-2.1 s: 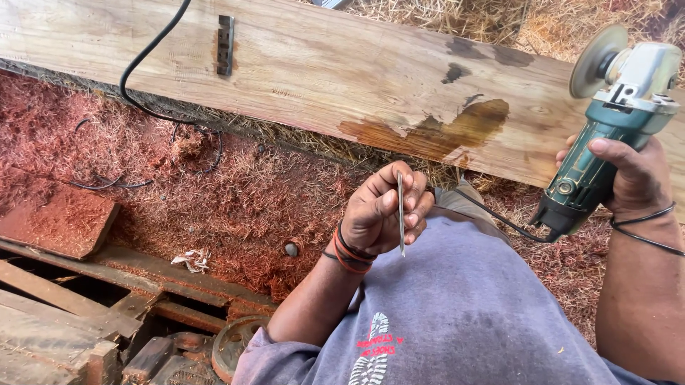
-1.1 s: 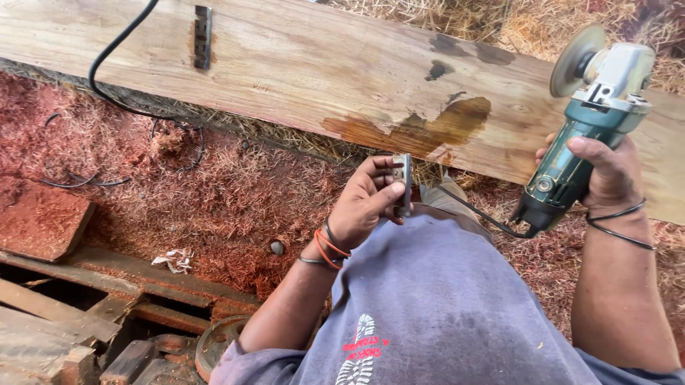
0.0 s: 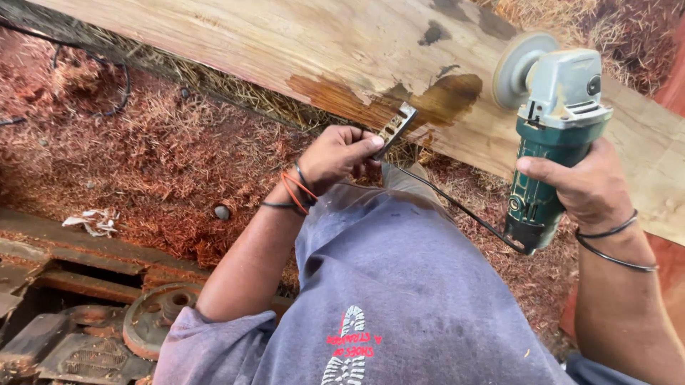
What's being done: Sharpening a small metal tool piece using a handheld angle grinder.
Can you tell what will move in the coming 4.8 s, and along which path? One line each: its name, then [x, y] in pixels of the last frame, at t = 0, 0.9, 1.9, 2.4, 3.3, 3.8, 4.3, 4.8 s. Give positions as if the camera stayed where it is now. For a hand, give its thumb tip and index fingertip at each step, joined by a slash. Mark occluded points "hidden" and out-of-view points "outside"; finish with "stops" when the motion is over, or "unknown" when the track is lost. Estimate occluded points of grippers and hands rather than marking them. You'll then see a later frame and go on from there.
green and silver angle grinder: [555, 141] [496, 153] [471, 166] [485, 156] [487, 155] [471, 167] [487, 160] [511, 146]
left hand: [377, 146]/[380, 152] [375, 135]/[378, 142] stops
right hand: [529, 167]/[540, 136] [469, 192]/[491, 149] [447, 203]/[467, 159] [456, 196]/[478, 153] [457, 196]/[481, 153] [447, 204]/[469, 162] [460, 200]/[483, 159] [478, 182]/[498, 147]

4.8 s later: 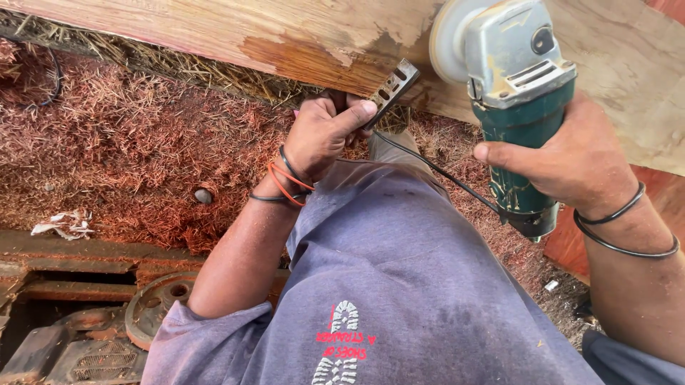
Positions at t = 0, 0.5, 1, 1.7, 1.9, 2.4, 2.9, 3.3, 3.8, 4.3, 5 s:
green and silver angle grinder: [522, 111] [491, 128] [472, 145] [502, 118] [523, 109] [514, 115] [486, 134] [468, 149] [484, 136] [494, 121] [508, 104]
small slotted metal blade: [392, 91] [388, 95] [379, 113] [393, 91] [395, 89] [394, 90] [385, 98] [376, 115] [383, 99] [387, 93] [389, 88]
right hand: [486, 156]/[506, 113] [462, 176]/[481, 129] [453, 190]/[480, 137] [470, 168]/[495, 119] [488, 155]/[510, 114] [479, 166]/[507, 111] [461, 181]/[480, 128] [449, 196]/[475, 135] [458, 181]/[477, 127] [466, 171]/[487, 119] [479, 156]/[499, 111]

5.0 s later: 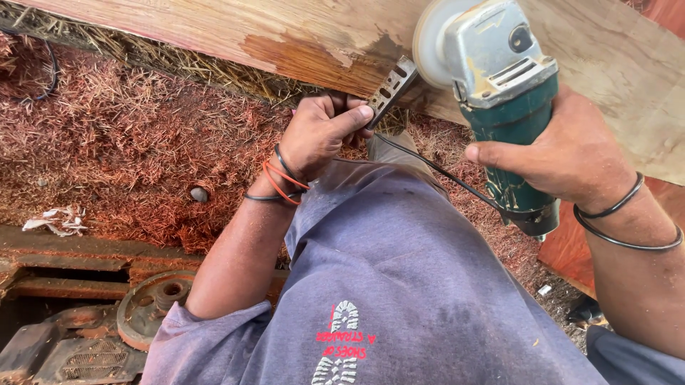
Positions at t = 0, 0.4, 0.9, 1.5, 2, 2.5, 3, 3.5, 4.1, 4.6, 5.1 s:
green and silver angle grinder: [508, 107] [515, 105] [498, 113] [502, 110] [496, 116] [496, 113] [539, 101] [539, 104] [508, 114] [477, 140] [477, 137]
small slotted metal blade: [391, 90] [389, 91] [387, 92] [389, 91] [388, 93] [389, 91] [390, 96] [387, 97] [391, 92] [381, 104] [381, 103]
right hand: [479, 158]/[499, 114] [484, 154]/[503, 111] [470, 164]/[488, 115] [474, 159]/[490, 117] [470, 164]/[487, 114] [471, 163]/[489, 113] [500, 146]/[516, 109] [501, 147]/[522, 102] [480, 164]/[502, 116] [455, 184]/[468, 129] [455, 182]/[472, 126]

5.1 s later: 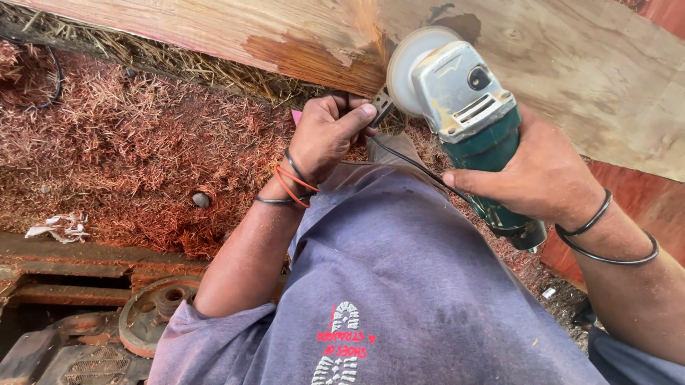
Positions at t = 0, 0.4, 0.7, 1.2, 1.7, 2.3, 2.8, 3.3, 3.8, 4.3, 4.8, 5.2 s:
green and silver angle grinder: [477, 138] [494, 123] [513, 107] [492, 126] [467, 148] [485, 129] [498, 110] [528, 97] [494, 113] [570, 89] [558, 111] [558, 114]
small slotted metal blade: [382, 105] [389, 96] [394, 93] [387, 95] [378, 115] [386, 96] [390, 91] [392, 90] [388, 91] [383, 52] [396, 44] [398, 45]
left hand: [368, 111]/[371, 113] [368, 113]/[371, 113] [367, 115]/[369, 116] [369, 111]/[370, 112] [369, 109]/[371, 110] [368, 110]/[368, 110] [366, 112]/[368, 112] [366, 111]/[367, 110] [364, 110]/[367, 109] [379, 84]/[400, 70] [392, 76]/[411, 64] [393, 70]/[412, 59]
right hand: [456, 182]/[472, 127] [468, 169]/[486, 122] [482, 154]/[497, 117] [467, 171]/[488, 122] [449, 191]/[472, 136] [462, 173]/[481, 121] [473, 157]/[493, 107] [493, 144]/[509, 111] [472, 157]/[489, 109] [542, 119]/[555, 79] [532, 136]/[539, 103] [529, 137]/[538, 103]

